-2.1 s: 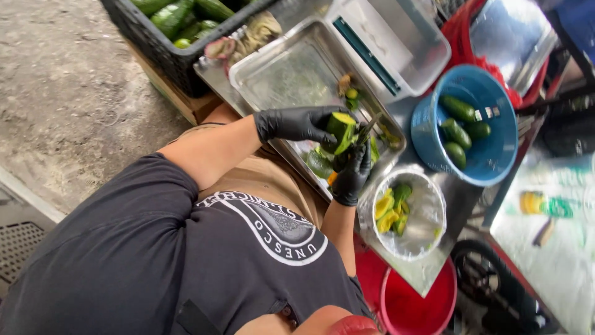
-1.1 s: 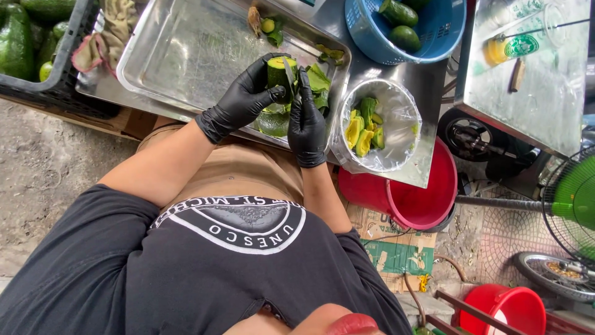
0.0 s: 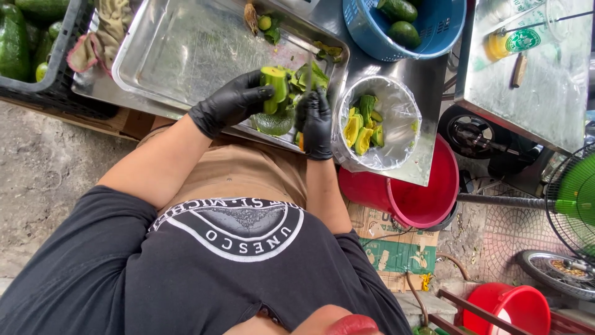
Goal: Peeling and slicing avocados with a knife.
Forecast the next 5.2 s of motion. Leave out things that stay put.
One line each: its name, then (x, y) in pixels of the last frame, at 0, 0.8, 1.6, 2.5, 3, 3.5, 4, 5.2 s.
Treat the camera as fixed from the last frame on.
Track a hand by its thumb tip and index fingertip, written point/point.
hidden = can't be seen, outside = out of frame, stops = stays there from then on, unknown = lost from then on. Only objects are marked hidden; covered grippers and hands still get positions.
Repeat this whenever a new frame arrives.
avocado with cut-off top: (273, 87) (267, 64) (267, 72) (268, 72) (274, 80) (270, 80) (263, 80) (255, 72)
knife with orange handle: (307, 100) (285, 97) (291, 96) (290, 97) (293, 98) (290, 97) (293, 99) (270, 97)
left hand: (271, 88)/(283, 73) (262, 73)/(266, 60) (263, 77)/(268, 62) (265, 86)/(262, 52) (268, 91)/(270, 57) (266, 74)/(272, 64) (248, 64)/(263, 52) (248, 65)/(246, 52)
right hand: (310, 98)/(310, 83) (288, 112)/(293, 82) (288, 110)/(294, 87) (285, 112)/(292, 86) (288, 106)/(294, 82) (285, 110)/(287, 87) (289, 111)/(298, 87) (274, 112)/(277, 86)

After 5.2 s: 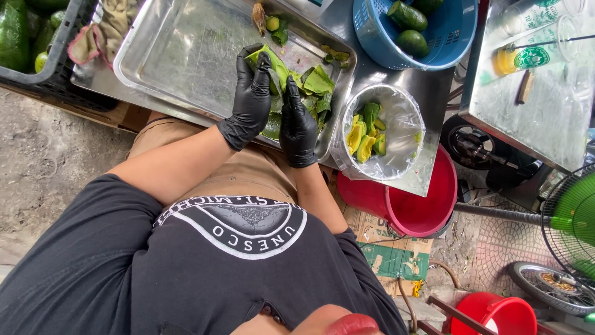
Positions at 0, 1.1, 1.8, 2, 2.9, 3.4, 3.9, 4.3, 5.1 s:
avocado with cut-off top: (271, 69) (274, 80) (277, 78) (265, 80) (285, 83) (283, 83) stops
knife with orange handle: (283, 95) (290, 100) (299, 100) (313, 95) (294, 95) (296, 96) (299, 99) (297, 100) (297, 104)
left hand: (263, 62)/(262, 48) (255, 52)/(291, 54) (276, 56)/(293, 70) (264, 53)/(286, 74) (278, 75)/(283, 62) (277, 75)/(286, 64) (275, 79)/(290, 67) (269, 75)/(287, 73) (273, 70)/(284, 68)
right hand: (286, 110)/(290, 83) (286, 110)/(295, 87) (304, 105)/(301, 90) (317, 95)/(309, 95) (295, 106)/(301, 80) (294, 105)/(303, 82) (298, 106)/(301, 83) stops

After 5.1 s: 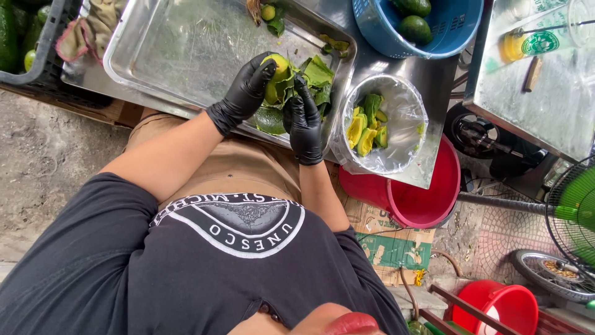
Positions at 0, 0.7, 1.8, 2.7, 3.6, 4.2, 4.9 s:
avocado with cut-off top: (275, 78) (269, 52) (277, 62) (278, 70) (271, 63) (271, 63) (274, 69)
knife with orange handle: (293, 97) (301, 91) (295, 90) (298, 92) (304, 94) (281, 90) (289, 95)
left hand: (268, 62)/(279, 59) (250, 34)/(274, 38) (269, 52)/(278, 39) (265, 57)/(293, 50) (257, 40)/(281, 47) (253, 41)/(278, 55) (255, 47)/(281, 49)
right hand: (294, 100)/(297, 79) (299, 97)/(306, 72) (292, 100)/(297, 77) (299, 103)/(299, 86) (303, 98)/(317, 78) (287, 101)/(289, 78) (288, 104)/(294, 81)

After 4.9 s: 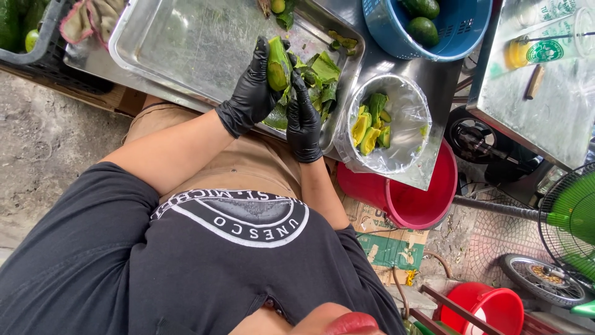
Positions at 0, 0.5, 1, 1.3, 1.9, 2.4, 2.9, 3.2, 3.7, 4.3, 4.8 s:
knife with orange handle: (292, 91) (295, 93) (295, 94) (303, 102) (292, 89) (290, 88) (289, 86) (295, 81) (296, 85) (300, 91) (300, 92)
left hand: (260, 41)/(286, 44) (267, 47)/(291, 43) (282, 56)/(283, 41) (283, 61)/(287, 43) (283, 68)/(282, 34) (284, 71)/(284, 38) (281, 74)/(280, 41) (289, 80)/(285, 40) (287, 80)/(287, 38) (281, 72)/(290, 37) (292, 72)/(290, 37)
right hand: (291, 101)/(298, 77) (296, 101)/(298, 80) (297, 100)/(299, 80) (310, 94)/(309, 80) (293, 100)/(301, 77) (291, 102)/(296, 77) (288, 95)/(291, 72) (292, 94)/(299, 72) (294, 95)/(299, 73) (306, 90)/(301, 70) (301, 97)/(304, 78)

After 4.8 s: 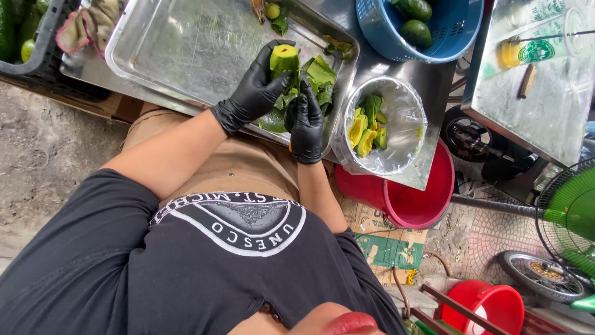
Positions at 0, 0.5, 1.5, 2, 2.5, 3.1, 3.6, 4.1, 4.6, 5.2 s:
avocado with cut-off top: (284, 65) (283, 69) (273, 56) (275, 61) (276, 63) (274, 58) (275, 66) (276, 68) (275, 77) (266, 72)
knife with orange handle: (298, 93) (305, 93) (279, 87) (283, 91) (296, 91) (280, 88) (285, 92) (287, 87) (291, 85) (312, 92)
left hand: (289, 73)/(287, 38) (284, 67)/(292, 53) (264, 39)/(284, 39) (266, 43)/(284, 44) (268, 41)/(287, 49) (268, 37)/(288, 43) (271, 42)/(297, 52) (272, 45)/(297, 53) (274, 56)/(293, 66) (268, 58)/(291, 57)
right hand: (299, 98)/(302, 78) (310, 93)/(314, 74) (284, 100)/(291, 77) (284, 100)/(288, 76) (295, 97)/(302, 76) (283, 100)/(290, 77) (287, 101)/(293, 75) (291, 101)/(291, 76) (291, 96)/(300, 70) (311, 93)/(321, 69)

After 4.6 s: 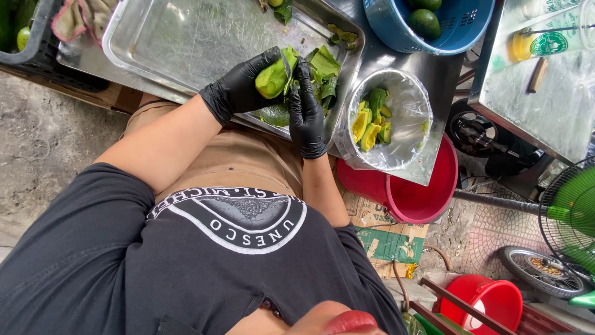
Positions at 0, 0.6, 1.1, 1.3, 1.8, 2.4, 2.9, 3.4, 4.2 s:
avocado with cut-off top: (275, 73) (266, 68) (277, 57) (278, 52) (282, 55) (290, 56) (342, 76) (360, 92) (387, 113)
knife with orange handle: (291, 82) (313, 89) (310, 101) (297, 87) (297, 82) (303, 80) (346, 99) (368, 113) (390, 131)
left hand: (274, 52)/(294, 62) (268, 54)/(291, 52) (283, 72)/(284, 33) (274, 53)/(279, 27) (295, 75)/(283, 33) (295, 70)/(293, 38) (339, 91)/(346, 55) (366, 91)/(368, 77) (381, 118)/(397, 98)
right hand: (291, 93)/(300, 67) (312, 90)/(322, 65) (306, 105)/(316, 84) (298, 107)/(303, 87) (292, 93)/(289, 86) (298, 97)/(292, 87) (336, 110)/(336, 100) (360, 128)/(366, 116) (384, 143)/(389, 130)

